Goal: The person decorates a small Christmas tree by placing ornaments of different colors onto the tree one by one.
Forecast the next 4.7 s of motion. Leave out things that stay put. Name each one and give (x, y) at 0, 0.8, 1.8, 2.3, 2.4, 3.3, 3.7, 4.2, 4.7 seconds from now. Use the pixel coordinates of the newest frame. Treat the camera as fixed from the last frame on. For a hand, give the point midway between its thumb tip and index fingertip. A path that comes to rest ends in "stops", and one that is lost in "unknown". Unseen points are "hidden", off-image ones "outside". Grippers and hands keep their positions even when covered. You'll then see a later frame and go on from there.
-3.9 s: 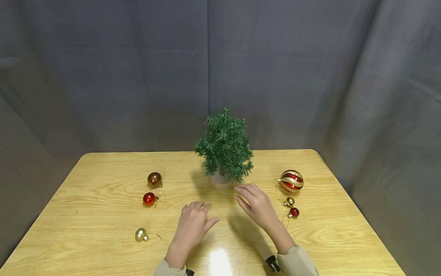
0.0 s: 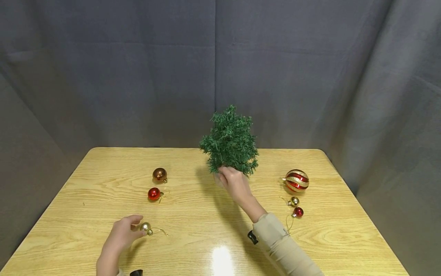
small gold ball ornament: (145, 228) (148, 230) (152, 222) (161, 211) (163, 210) (177, 197) (183, 189) (189, 183) (193, 180)
left hand: (150, 220) (154, 223) (156, 216) (166, 207) (168, 205) (182, 193) (186, 186) (192, 181) (196, 177)

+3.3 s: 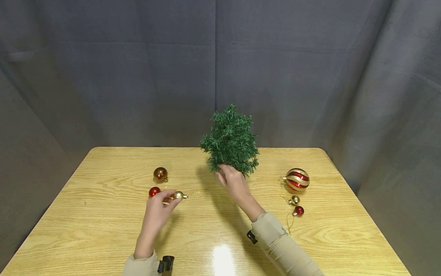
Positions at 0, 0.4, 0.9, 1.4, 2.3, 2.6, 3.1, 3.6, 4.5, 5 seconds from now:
small gold ball ornament: (178, 196) (183, 188) (190, 182) (194, 179) (199, 180) (200, 180) (201, 182) (199, 184) (207, 188) (212, 191)
left hand: (183, 192) (187, 185) (192, 180) (196, 176) (201, 177) (202, 178) (203, 179) (201, 181) (208, 185) (214, 183)
right hand: (219, 168) (219, 169) (217, 171) (214, 173) (215, 175) (216, 174) (216, 175) (216, 174) (215, 173) (212, 176)

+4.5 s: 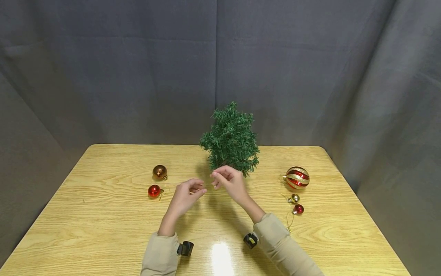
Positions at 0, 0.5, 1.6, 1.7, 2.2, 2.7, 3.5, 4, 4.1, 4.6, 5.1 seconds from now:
small gold ball ornament: (207, 187) (212, 189) (209, 191) (211, 192) (213, 185) (212, 180) (214, 177) (213, 173) (214, 175) stops
left hand: (208, 183) (215, 182) (212, 175) (212, 174) (211, 172) (213, 166) (216, 162) (215, 160) (214, 160) (213, 158) (213, 163)
right hand: (215, 172) (212, 175) (213, 175) (213, 175) (216, 172) (217, 166) (221, 164) stops

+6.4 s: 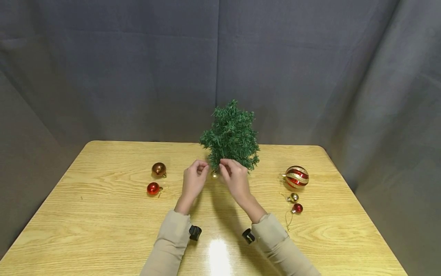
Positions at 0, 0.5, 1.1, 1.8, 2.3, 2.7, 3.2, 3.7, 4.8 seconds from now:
left hand: (210, 164) (207, 167) (202, 173) (187, 176) (175, 175) (164, 176) (156, 178) (153, 182) (155, 184)
right hand: (221, 161) (221, 154) (219, 146) (217, 142) (217, 143) (216, 145) (219, 149) stops

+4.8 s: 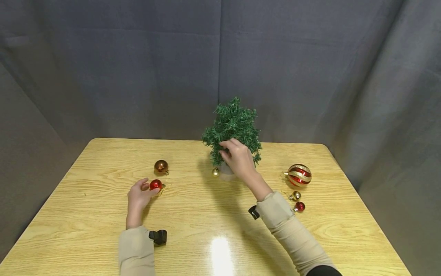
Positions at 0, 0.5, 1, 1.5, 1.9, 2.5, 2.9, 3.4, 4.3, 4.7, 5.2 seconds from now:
shiny red ball ornament: (156, 186) (156, 185) (158, 185) (161, 181) (166, 177) (173, 172) (178, 169) (185, 164) (199, 158) (203, 156) (205, 156)
left hand: (157, 181) (159, 182) (160, 182) (164, 178) (168, 174) (175, 169) (180, 167) (186, 161) (200, 156) (203, 154) (205, 154)
right hand: (221, 147) (221, 147) (221, 148) (222, 148) (221, 148) (222, 148) (222, 148) (222, 149) (221, 156) stops

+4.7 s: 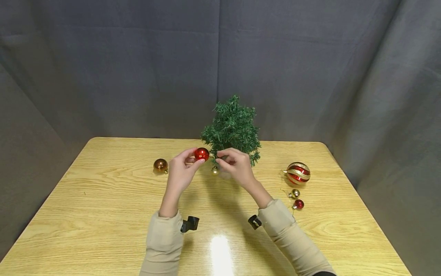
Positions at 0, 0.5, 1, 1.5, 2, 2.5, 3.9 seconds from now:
shiny red ball ornament: (202, 155) (204, 155) (203, 158) (222, 170) (220, 171) (217, 169) (216, 159)
left hand: (203, 153) (205, 152) (204, 156) (207, 160) (216, 158) (219, 155) (216, 142)
right hand: (218, 156) (218, 157) (223, 152) (221, 151) (219, 153) (220, 152) (222, 142)

